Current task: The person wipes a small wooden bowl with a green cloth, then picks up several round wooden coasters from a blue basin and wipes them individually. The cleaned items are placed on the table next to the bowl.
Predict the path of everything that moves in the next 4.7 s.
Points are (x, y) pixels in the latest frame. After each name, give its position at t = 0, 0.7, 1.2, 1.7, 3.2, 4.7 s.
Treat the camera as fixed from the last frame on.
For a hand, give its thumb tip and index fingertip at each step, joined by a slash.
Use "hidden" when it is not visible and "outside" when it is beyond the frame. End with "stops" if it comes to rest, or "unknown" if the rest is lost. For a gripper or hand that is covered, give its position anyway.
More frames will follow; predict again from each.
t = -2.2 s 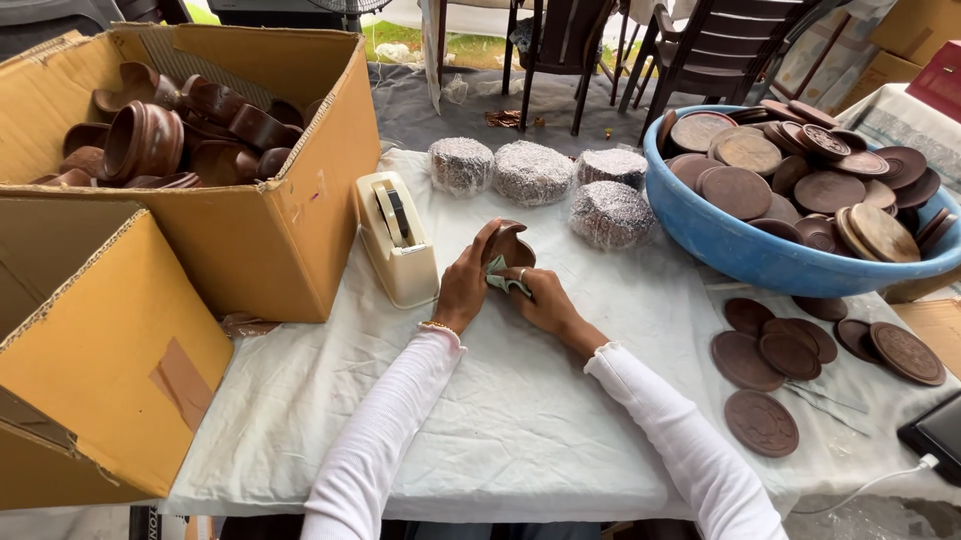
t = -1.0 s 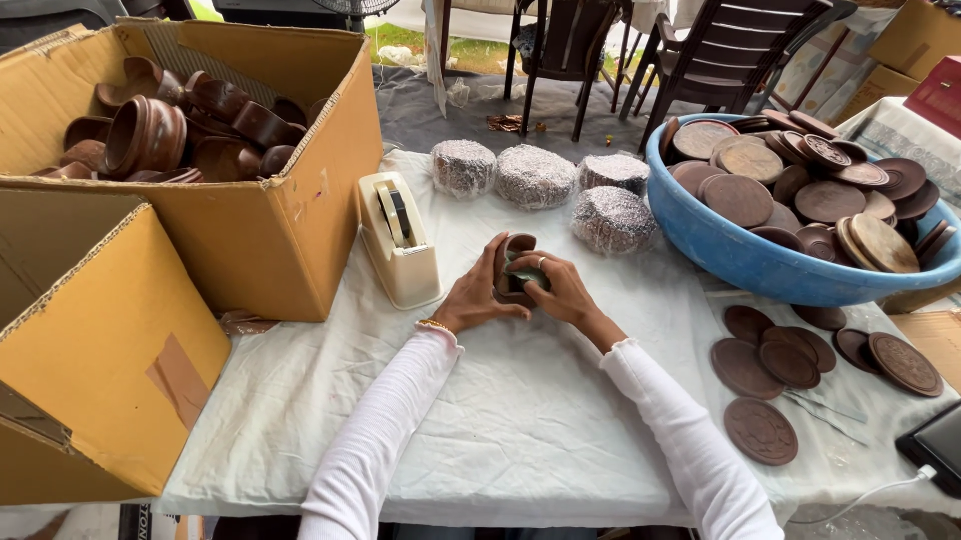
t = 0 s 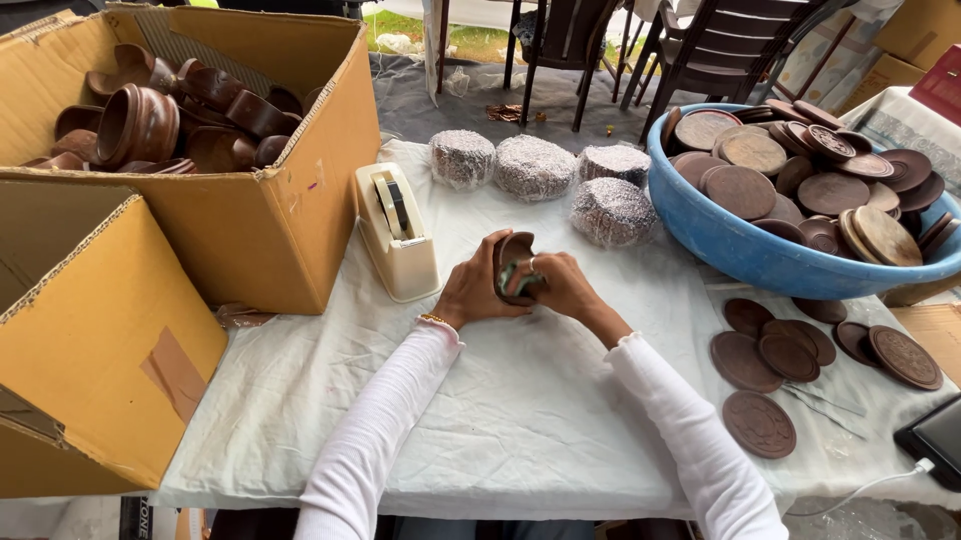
right hand: (526, 296)/(512, 288) (533, 294)/(505, 273) (538, 295)/(503, 276) (536, 269)/(531, 252) (526, 282)/(511, 259) (536, 298)/(516, 285)

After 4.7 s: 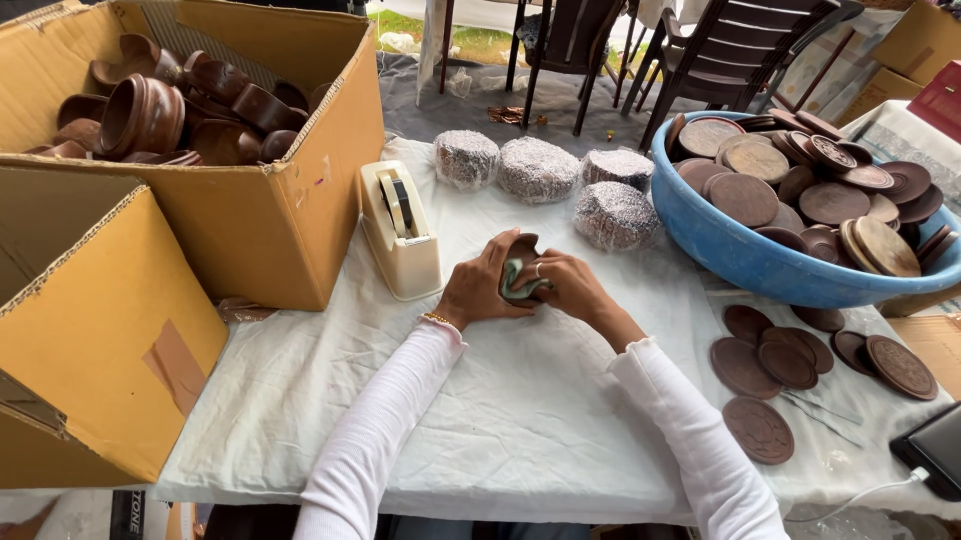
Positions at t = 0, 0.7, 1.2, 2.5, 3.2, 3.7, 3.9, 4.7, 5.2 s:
green cloth: (518, 280) (528, 268) (526, 267) (529, 265) (531, 264) (539, 269) (528, 274) (519, 268) (526, 266)
right hand: (536, 298)/(516, 285) (544, 281)/(539, 267) (545, 280)/(529, 268) (539, 273)/(530, 260) (537, 273)/(529, 257) (532, 259)/(536, 245) (521, 279)/(518, 257) (520, 285)/(515, 263) (523, 271)/(527, 249)

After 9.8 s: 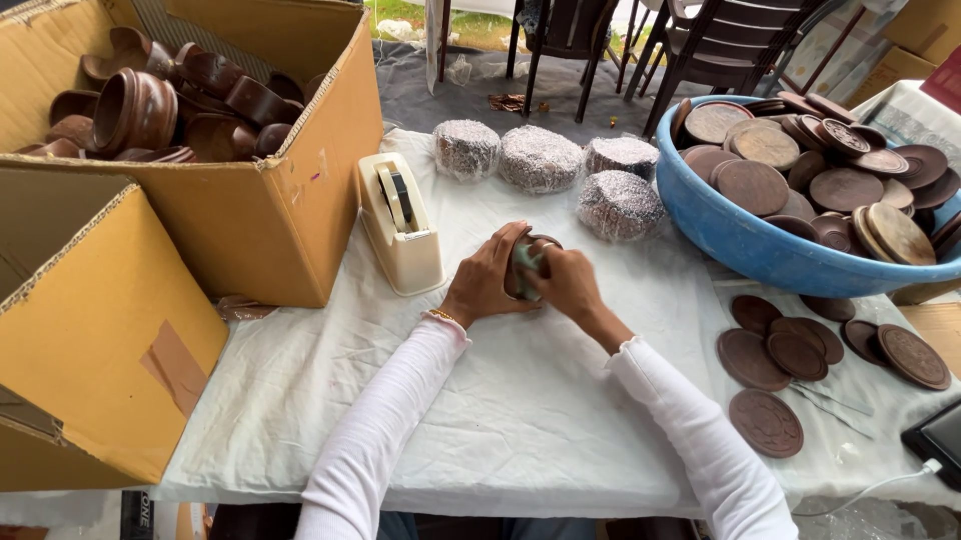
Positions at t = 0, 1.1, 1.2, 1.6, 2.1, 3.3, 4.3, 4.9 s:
green cloth: (526, 262) (523, 267) (528, 255) (529, 241) (512, 268) (555, 229) (551, 237) (559, 226)
left hand: (539, 301)/(520, 222) (538, 301)/(513, 219) (540, 303)/(515, 219) (536, 308)/(505, 207) (531, 295)/(511, 219) (532, 298)/(523, 223) (529, 291)/(516, 218) (529, 287)/(524, 220)
right hand: (525, 270)/(531, 253) (521, 272)/(528, 259) (531, 255)/(540, 243) (527, 242)/(534, 225) (509, 280)/(510, 256) (549, 226)/(557, 211) (550, 234)/(559, 221) (555, 222)/(562, 208)

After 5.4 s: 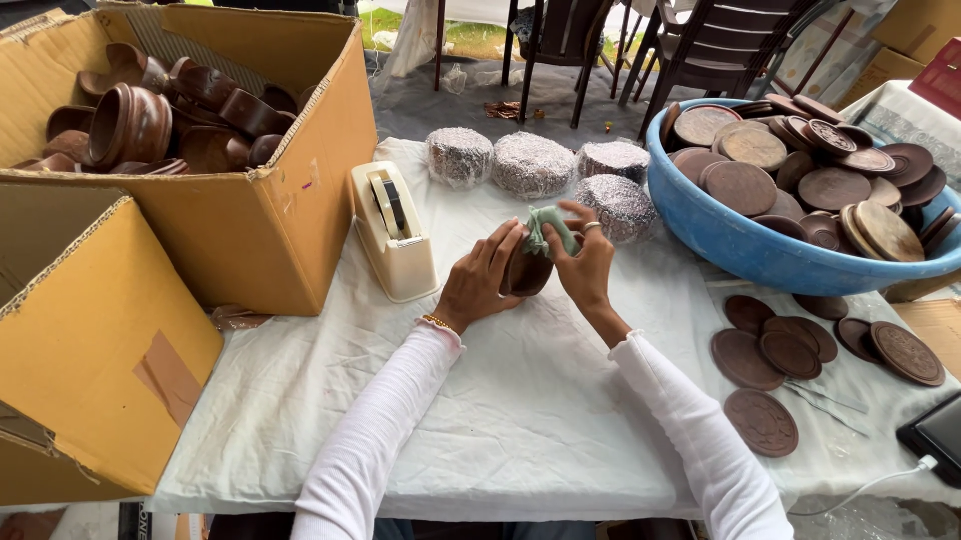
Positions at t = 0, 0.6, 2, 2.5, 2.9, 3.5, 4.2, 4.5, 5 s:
small wooden bowl: (526, 264) (529, 265) (516, 260) (518, 260) (516, 259) (518, 258) (511, 257) (500, 252) (505, 239)
green cloth: (547, 229) (553, 235) (519, 281) (520, 274) (523, 268) (522, 260) (530, 251) (574, 245) (541, 217)
left hand: (523, 293)/(516, 226) (525, 286)/(527, 230) (526, 290)/(493, 217) (527, 293)/(498, 221) (523, 293)/(494, 219) (527, 290)/(499, 217) (526, 293)/(489, 219) (525, 285)/(504, 224) (531, 253)/(518, 245)
right hand: (546, 228)/(559, 204) (546, 228)/(554, 214) (511, 274)/(510, 263) (515, 270)/(511, 255) (527, 258)/(524, 244) (534, 262)/(517, 245) (551, 254)/(542, 236) (587, 247)/(594, 232) (534, 261)/(537, 239)

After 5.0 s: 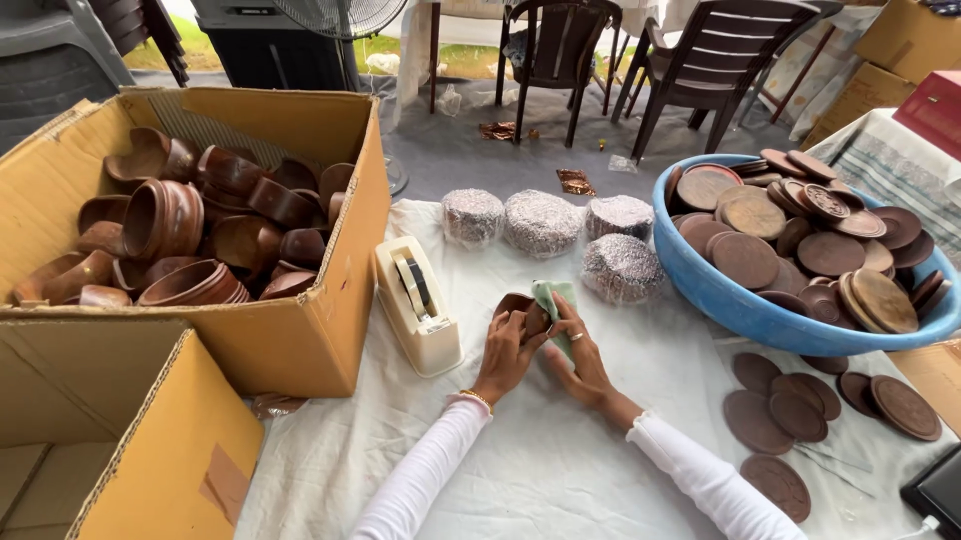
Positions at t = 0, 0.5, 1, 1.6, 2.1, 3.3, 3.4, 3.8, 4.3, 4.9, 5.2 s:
small wooden bowl: (520, 320) (521, 302) (532, 304) (524, 306) (532, 314) (531, 315) (529, 314) (532, 330) (531, 327) (540, 323) (533, 329)
green cloth: (554, 305) (518, 283) (513, 297) (511, 297) (548, 295) (540, 291) (542, 291) (523, 310) (522, 307) (531, 302) (522, 302)
left hand: (544, 333)/(532, 324) (530, 315)/(521, 304) (502, 306)/(516, 296) (493, 301)/(509, 294) (514, 304)/(526, 305) (518, 308)/(525, 302) (529, 319)/(523, 298) (548, 360)/(524, 302) (540, 359)/(536, 330) (537, 357)/(539, 338) (543, 350)/(522, 300)
right hand: (549, 346)/(551, 327) (529, 278)/(511, 278) (507, 324)/(492, 298) (503, 323)/(493, 290) (558, 274)/(538, 281) (547, 278)/(535, 277) (550, 281)/(538, 277) (527, 305)/(513, 303) (505, 323)/(504, 300) (508, 328)/(505, 304) (526, 301)/(520, 287)

